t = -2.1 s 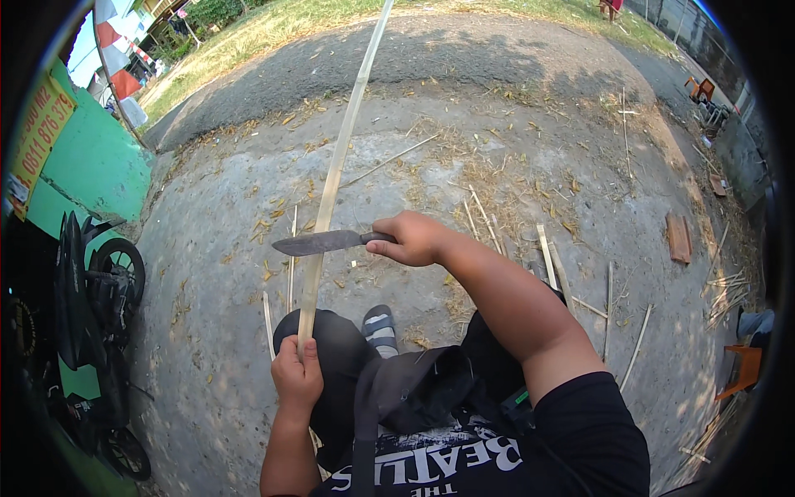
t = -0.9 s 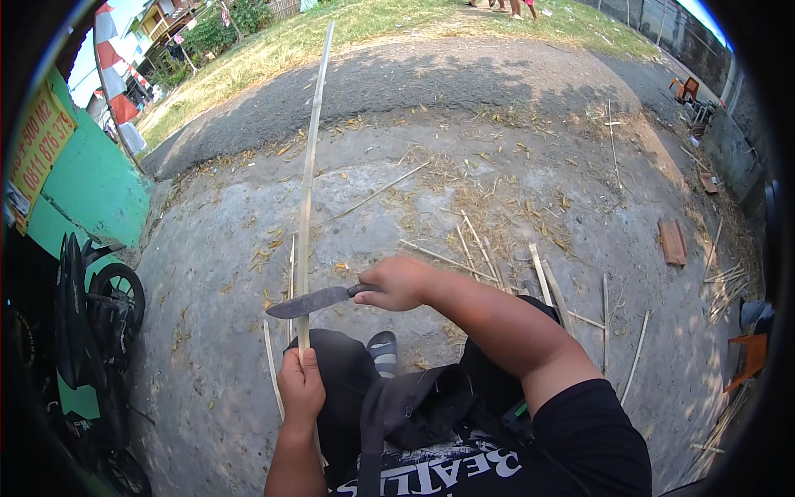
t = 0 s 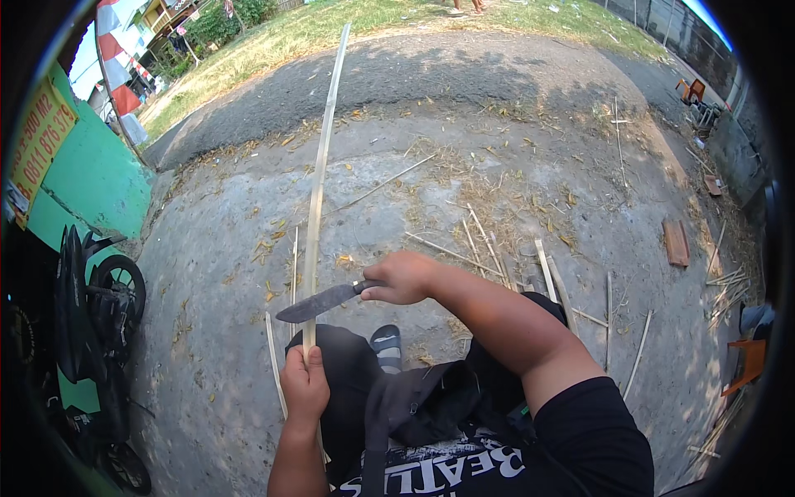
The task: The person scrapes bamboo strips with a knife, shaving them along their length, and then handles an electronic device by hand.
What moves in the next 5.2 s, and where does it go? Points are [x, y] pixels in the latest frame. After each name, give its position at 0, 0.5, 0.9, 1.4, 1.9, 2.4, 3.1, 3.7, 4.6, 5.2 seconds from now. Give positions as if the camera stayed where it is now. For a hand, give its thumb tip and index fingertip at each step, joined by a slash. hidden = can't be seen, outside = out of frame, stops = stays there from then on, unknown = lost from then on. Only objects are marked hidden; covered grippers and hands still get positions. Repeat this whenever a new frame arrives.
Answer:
large knife with black handle: [329, 298] [327, 299] [318, 302] [328, 251] [333, 262] [324, 273] [323, 287] [333, 257] [331, 245] [331, 249]
long pale bamboo strip: [313, 236] [311, 255] [313, 260] [322, 273] [329, 250] [332, 238] [323, 237] [331, 239] [332, 235] [345, 237]
right hand: [362, 299]/[379, 287] [361, 300]/[378, 288] [358, 303]/[373, 293] [367, 272]/[385, 269] [367, 277]/[386, 274] [365, 275]/[381, 273] [364, 290]/[381, 283] [367, 270]/[385, 269] [373, 263]/[388, 259] [368, 267]/[387, 265]

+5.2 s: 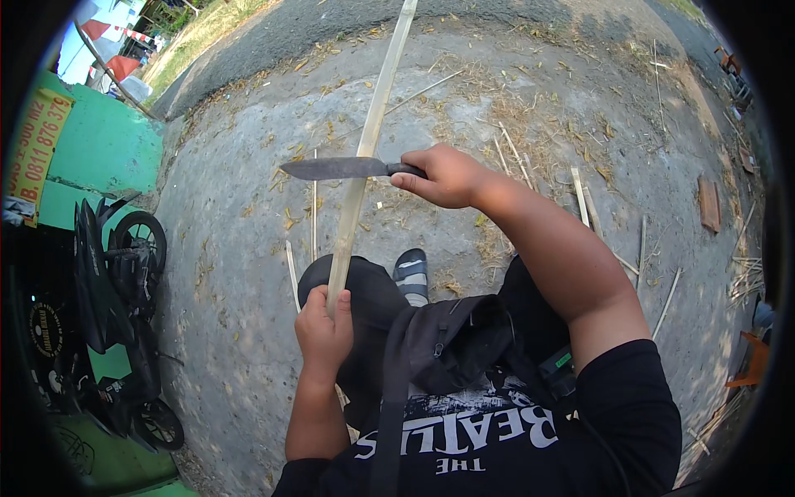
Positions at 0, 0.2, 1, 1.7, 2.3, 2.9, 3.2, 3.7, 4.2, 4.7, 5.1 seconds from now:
large knife with black handle: [349, 168] [353, 170] [356, 174] [352, 175] [370, 148] [355, 203] [349, 222] [359, 172] [369, 170] [376, 154] [389, 124]
long pale bamboo strip: [365, 154] [352, 155] [354, 156] [356, 158] [385, 165] [351, 171] [360, 173] [357, 166] [365, 163] [373, 166] [380, 168]
right hand: [392, 187]/[413, 185] [393, 193]/[413, 187] [389, 197]/[414, 185] [393, 199]/[419, 186] [409, 174]/[425, 168] [403, 194]/[416, 187] [402, 209]/[412, 200] [404, 186]/[417, 182] [410, 178]/[420, 174] [411, 175]/[422, 173] [418, 154]/[436, 156]

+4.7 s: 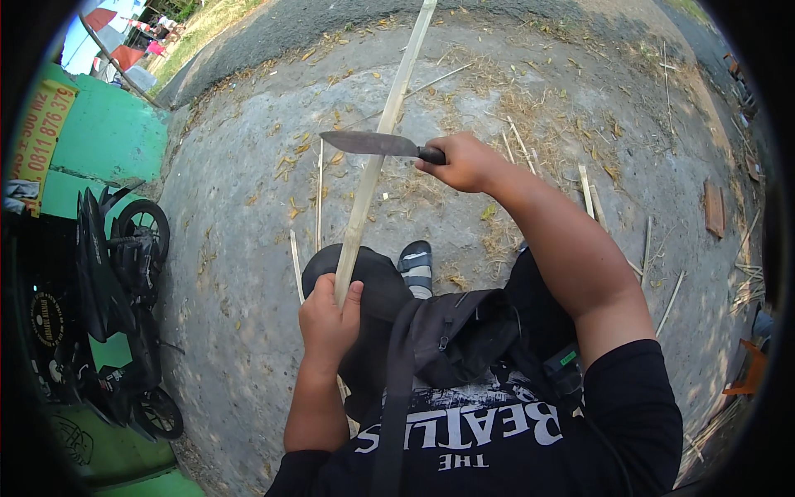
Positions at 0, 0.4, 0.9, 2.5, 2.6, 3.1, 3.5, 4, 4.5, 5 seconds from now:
large knife with black handle: [384, 144] [398, 114] [383, 136] [371, 160] [385, 149] [373, 185] [369, 168] [362, 197] [376, 189] [380, 180]
long pale bamboo strip: [381, 156] [387, 158] [360, 170] [354, 214] [359, 215] [369, 220] [375, 217] [375, 218] [362, 216] [359, 213]
right hand: [418, 166]/[430, 164] [426, 145]/[444, 148] [423, 164]/[434, 162] [407, 199]/[425, 191] [419, 179]/[431, 176] [410, 197]/[428, 194] [406, 198]/[426, 195] [408, 207]/[420, 199] [418, 198]/[436, 194] [420, 190]/[433, 185]

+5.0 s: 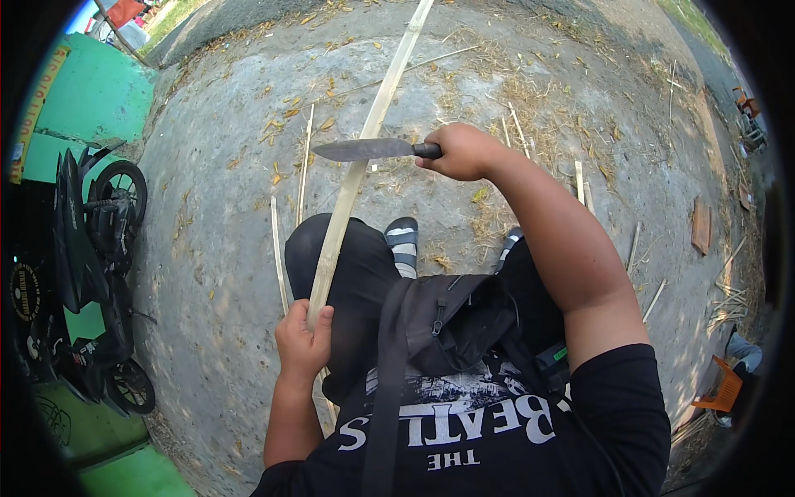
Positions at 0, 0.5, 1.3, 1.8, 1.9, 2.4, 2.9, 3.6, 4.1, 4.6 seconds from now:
large knife with black handle: [376, 149] [403, 109] [360, 195] [369, 176] [372, 175] [380, 150] [366, 164] [379, 126] [401, 104] [389, 122]
long pale bamboo strip: [352, 183] [358, 180] [357, 181] [355, 179] [354, 178] [355, 181] [351, 186] [370, 184] [380, 184] [355, 178]
right hand: [419, 164]/[431, 161] [427, 143]/[442, 146] [408, 187]/[423, 178] [409, 181]/[422, 173] [410, 183]/[426, 178] [416, 172]/[430, 168] [409, 175]/[422, 172] [414, 161]/[427, 158] [427, 144]/[441, 145] [426, 159]/[443, 156]

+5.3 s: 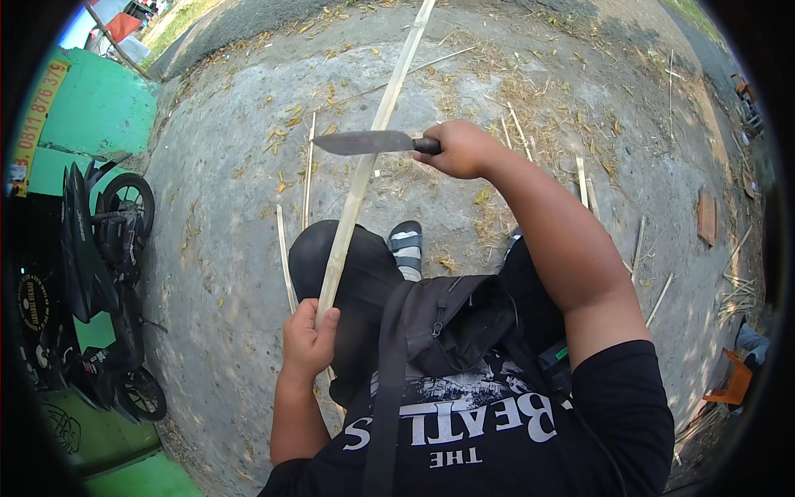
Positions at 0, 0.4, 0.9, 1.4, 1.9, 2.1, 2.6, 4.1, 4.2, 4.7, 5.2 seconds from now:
large knife with black handle: [376, 142] [358, 178] [357, 185] [379, 154] [389, 125] [350, 212] [352, 194] [479, 50] [463, 50] [487, 64] [497, 68]
long pale bamboo strip: [359, 186] [363, 186] [368, 186] [354, 184] [365, 184] [363, 184] [369, 185] [426, 165] [418, 166] [443, 174] [443, 187]
left hand: [336, 307]/[328, 315] [338, 307]/[329, 316] [342, 310]/[331, 316] [342, 307]/[331, 314] [343, 308]/[331, 314] [342, 307]/[330, 314] [342, 310]/[329, 316] outside [319, 435]/[330, 400] [432, 319]/[433, 322] [434, 315]/[437, 315]
right hand: [419, 157]/[434, 155] [408, 177]/[426, 172] [405, 178]/[424, 172] [421, 176]/[431, 169] [420, 158]/[431, 157] [400, 193]/[415, 184] [405, 184]/[417, 176] [441, 93]/[453, 117] [432, 95]/[445, 119] [457, 102]/[467, 125] [468, 111]/[480, 132]

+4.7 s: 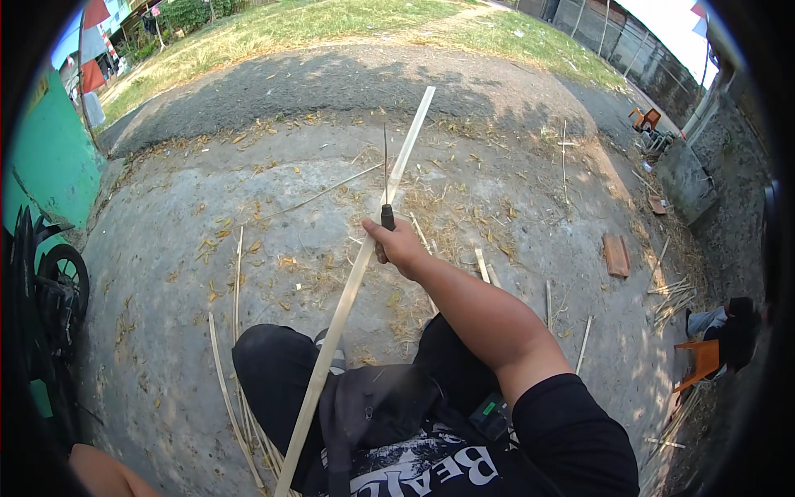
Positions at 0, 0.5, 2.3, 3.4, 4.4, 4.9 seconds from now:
large knife with black handle: [386, 184] [395, 187] [381, 196] [369, 211] [354, 218] [357, 210]
long pale bamboo strip: [355, 280] [356, 291] [347, 314] [337, 326] [344, 306] [349, 290]
right hand: [363, 219]/[373, 237] [373, 225]/[383, 242] [363, 234]/[375, 251] [356, 247]/[370, 262] [347, 257]/[363, 272] [351, 253]/[364, 269]

